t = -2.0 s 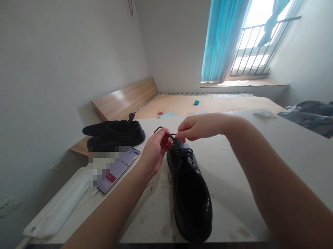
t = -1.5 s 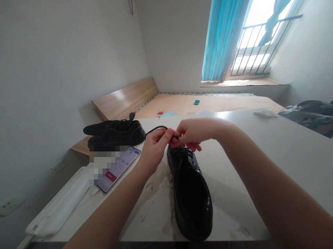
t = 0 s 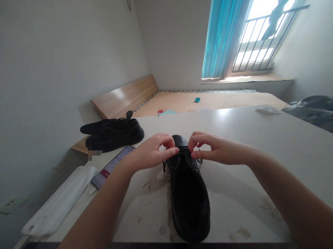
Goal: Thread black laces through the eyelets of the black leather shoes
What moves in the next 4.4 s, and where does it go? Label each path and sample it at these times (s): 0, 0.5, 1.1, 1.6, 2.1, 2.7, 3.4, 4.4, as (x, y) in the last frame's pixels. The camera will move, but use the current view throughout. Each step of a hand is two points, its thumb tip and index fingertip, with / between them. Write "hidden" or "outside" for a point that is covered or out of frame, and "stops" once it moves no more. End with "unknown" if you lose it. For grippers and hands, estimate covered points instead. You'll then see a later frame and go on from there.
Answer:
left hand: (178, 149)/(172, 150) (180, 159)/(169, 164) (168, 162)/(159, 169) (183, 150)/(185, 149) (185, 145)/(186, 144) (188, 144)/(186, 143) (187, 144)/(184, 152) (185, 152)/(188, 151)
right hand: (190, 153)/(192, 153) (186, 155)/(196, 158) (192, 159)/(203, 161) (191, 149)/(188, 153) (182, 148)/(188, 150) (182, 149)/(186, 152) (181, 148)/(186, 150) (182, 151)/(188, 155)

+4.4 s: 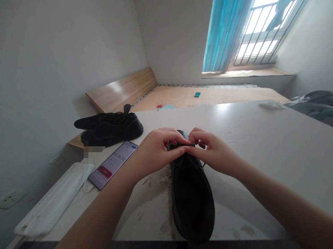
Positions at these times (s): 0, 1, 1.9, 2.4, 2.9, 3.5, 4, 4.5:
black leather shoe: (191, 188) (191, 188) (191, 188) (191, 188) (191, 188) (191, 188) (191, 188) (188, 179)
left hand: (188, 148)/(191, 147) (185, 150)/(179, 152) (186, 155)/(182, 156) (181, 148)/(173, 156) (188, 142)/(182, 149) (185, 146)/(167, 153) (183, 145)/(166, 154) (181, 135)/(173, 148)
right hand: (185, 147)/(191, 152) (188, 139)/(190, 147) (189, 140)/(189, 150) (191, 138)/(195, 146) (190, 138)/(192, 145) (191, 142)/(197, 148) (192, 141)/(194, 144) (189, 134)/(199, 142)

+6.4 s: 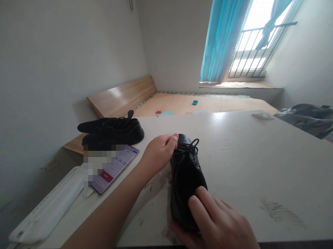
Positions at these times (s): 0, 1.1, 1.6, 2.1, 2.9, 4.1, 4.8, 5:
black leather shoe: (187, 180) hidden (312, 144) stops
black leather shoe: (115, 137) (115, 137) (115, 137) (115, 137) (155, 130) (183, 200) stops
black insole: (99, 126) (99, 126) (99, 126) (99, 126) (158, 114) (191, 170) stops
black shoelace: hidden hidden hidden hidden hidden (184, 159) (210, 141) (201, 143)
left hand: (177, 135)/(172, 150) (181, 142)/(180, 149) (180, 146)/(183, 145) (181, 147)/(185, 147) (183, 149)/(187, 151) (168, 137)/(178, 139) stops

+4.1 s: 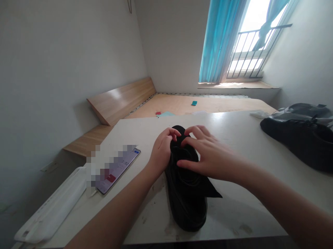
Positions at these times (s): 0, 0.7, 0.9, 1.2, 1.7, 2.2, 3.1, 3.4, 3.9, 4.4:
black leather shoe: (185, 197) (188, 194) (189, 194) (189, 194) (189, 194) (189, 194) (189, 187) (189, 187) (190, 184) (191, 181)
black insole: (193, 176) (193, 176) (193, 176) (193, 176) (193, 176) (193, 176) (200, 152) (196, 143) (200, 133) (203, 132)
black shoelace: (186, 156) (210, 139) (201, 142) (209, 143) (209, 136) (246, 148) stops
left hand: (170, 137)/(179, 138) (170, 136)/(177, 138) (171, 137)/(178, 138) (171, 136)/(178, 139) (172, 137)/(179, 140) (172, 135)/(178, 139) (183, 135)/(178, 150) (181, 134)/(176, 148) (186, 166)/(182, 152) (180, 147)/(185, 146)
right hand: (180, 161)/(183, 148) (215, 111)/(216, 123) (202, 139)/(204, 145) (199, 129)/(197, 154) (207, 132)/(208, 138) (200, 131)/(201, 137) (190, 133)/(187, 135) (184, 146)/(188, 133) (193, 132)/(193, 119) (196, 128)/(198, 119)

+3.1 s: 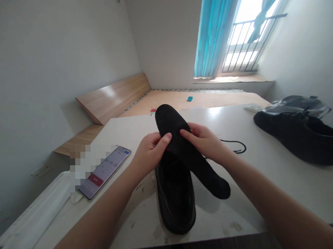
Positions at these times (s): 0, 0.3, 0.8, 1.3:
black leather shoe: (175, 190) (175, 190) (177, 186) (178, 183)
black insole: (189, 151) (185, 142) (189, 131) (191, 130)
left hand: (170, 133)/(166, 150) (168, 133)/(164, 148) (174, 166)/(169, 151) (168, 147)/(174, 145)
right hand: (178, 131)/(176, 133) (171, 146)/(176, 131) (180, 130)/(182, 116) (183, 125)/(187, 115)

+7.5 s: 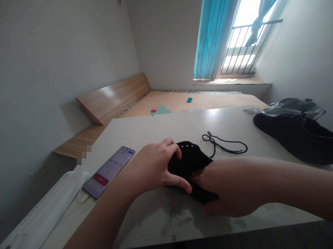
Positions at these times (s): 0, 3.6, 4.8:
black leather shoe: (194, 173) (205, 191) (193, 176)
left hand: (196, 195)/(178, 161) (195, 195)/(178, 160) (193, 186)/(180, 159)

